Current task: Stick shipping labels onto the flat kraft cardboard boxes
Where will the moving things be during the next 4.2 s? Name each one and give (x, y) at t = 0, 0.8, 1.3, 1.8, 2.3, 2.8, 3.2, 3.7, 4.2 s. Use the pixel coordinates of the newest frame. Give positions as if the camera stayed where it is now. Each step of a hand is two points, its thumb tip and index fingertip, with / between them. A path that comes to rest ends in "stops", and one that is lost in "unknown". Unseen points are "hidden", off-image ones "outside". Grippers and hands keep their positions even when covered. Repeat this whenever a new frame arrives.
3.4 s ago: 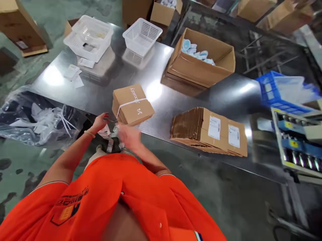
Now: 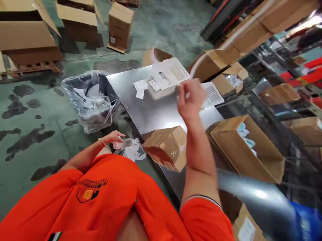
strip of shipping labels: (118, 143) (120, 123) (140, 138) (142, 141) (137, 146) (146, 150) (156, 147) (142, 145) (156, 143)
flat kraft box: (175, 147) (175, 147) (175, 147) (175, 147) (175, 147) (175, 147) (175, 147) (175, 147) (179, 131)
white shipping label: hidden hidden hidden hidden hidden (156, 147) (177, 138) (177, 130) (186, 133)
left hand: (124, 142)/(125, 138) (120, 126)/(123, 122) (140, 141)/(140, 138) (143, 142)/(144, 130) (142, 124)/(140, 128) (156, 147)/(154, 139) (158, 153)/(155, 148) (149, 139)/(142, 142) (161, 140)/(165, 132)
right hand: (183, 86)/(173, 93) (131, 114)/(129, 113) unknown

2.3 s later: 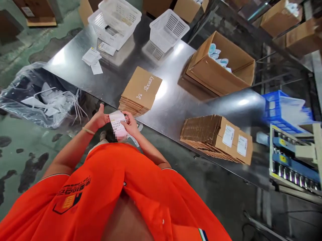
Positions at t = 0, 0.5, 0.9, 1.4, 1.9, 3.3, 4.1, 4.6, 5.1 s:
strip of shipping labels: (118, 125) (127, 124) (133, 116) (121, 122) (132, 112) (129, 121) (126, 111) (129, 113) (122, 118)
flat kraft box: (142, 88) (142, 88) (142, 88) (142, 88) (150, 88) (177, 115) (177, 115) (177, 115) hidden
flat kraft box: hidden hidden hidden hidden hidden (143, 89) (143, 89) (179, 107) (174, 117)
white shipping label: hidden (128, 117) (144, 96) (144, 88) (152, 87) (175, 116) (175, 116) (175, 116) hidden
white shipping label: hidden hidden hidden hidden hidden (133, 110) (143, 88) (180, 106) (174, 117)
left hand: (110, 102)/(113, 107) (131, 117)/(129, 110) (135, 121)/(133, 118) (123, 113)/(120, 119) (135, 107)/(136, 97) (135, 119)/(134, 115) (128, 104)/(127, 97) (133, 113)/(132, 108) (118, 103)/(117, 102)
right hand: (119, 122)/(120, 115) (130, 116)/(128, 114) (149, 91)/(148, 93) (142, 80)/(149, 71) (159, 93)/(159, 96) (140, 103)/(139, 105) (143, 83)/(150, 78) (181, 110)/(186, 111) (124, 114)/(127, 112)

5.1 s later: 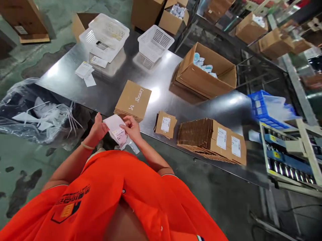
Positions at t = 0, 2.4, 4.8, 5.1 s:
white shipping label: (119, 135) (163, 124) hidden hidden
white shipping label: hidden (119, 133) (163, 120) (163, 120)
white shipping label: hidden hidden (117, 134) (118, 125)
left hand: (110, 115)/(110, 113) (120, 125)/(118, 120) unknown

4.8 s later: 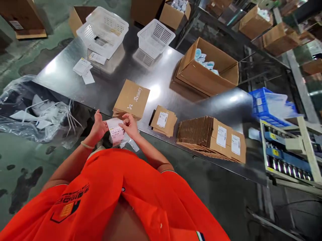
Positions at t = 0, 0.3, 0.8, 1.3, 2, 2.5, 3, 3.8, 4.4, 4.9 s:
strip of shipping labels: (116, 130) (117, 131) (124, 121) (123, 123) (122, 126) (118, 132) (123, 128) (122, 127) (121, 126) (116, 133)
flat kraft box: hidden hidden hidden hidden (132, 99) (132, 99) (132, 99) (132, 99) (169, 121) (167, 122)
white shipping label: (117, 133) (117, 123) (134, 97) (132, 98) (166, 121) (166, 121) (166, 121) (166, 121) hidden hidden
white shipping label: hidden hidden hidden hidden hidden (117, 125) (126, 118) (133, 100) (167, 120) (167, 122)
right hand: (117, 124)/(119, 121) (117, 123)/(119, 122) (141, 90)/(140, 90) (130, 93)/(137, 88) (137, 126)/(139, 122) (117, 120)/(119, 119) (132, 110)/(131, 111) (137, 93)/(142, 90) (155, 119)/(158, 118) (115, 122)/(117, 119)

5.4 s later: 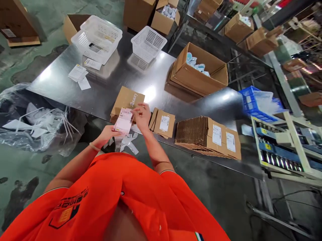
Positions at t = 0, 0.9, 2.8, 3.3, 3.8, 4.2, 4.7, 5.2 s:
strip of shipping labels: (121, 130) (117, 126) (114, 136) (117, 130) (111, 125) (113, 133) (118, 133) (110, 133)
flat kraft box: (128, 103) (130, 105) (164, 123) (164, 123) hidden hidden hidden hidden
flat kraft box: hidden hidden (126, 106) (138, 107) (166, 122) stops
white shipping label: (125, 118) (130, 104) (163, 122) (163, 122) hidden hidden hidden hidden
white shipping label: hidden hidden (128, 105) (139, 108) (166, 122) stops
white shipping label: hidden hidden hidden hidden hidden (112, 126) (122, 121) (131, 102)
left hand: (124, 133)/(123, 129) (118, 118)/(119, 112) (116, 130)/(115, 133) (125, 123)/(125, 116) (112, 119)/(108, 112) (117, 130)/(114, 119) (123, 134)/(122, 130) (113, 127)/(113, 131)
right hand: (130, 110)/(130, 111) (138, 102)/(143, 101) (127, 99)/(133, 89) (151, 110)/(151, 108) (115, 134)/(119, 135) (115, 119)/(116, 119) (128, 112)/(127, 112) (121, 102)/(127, 92)

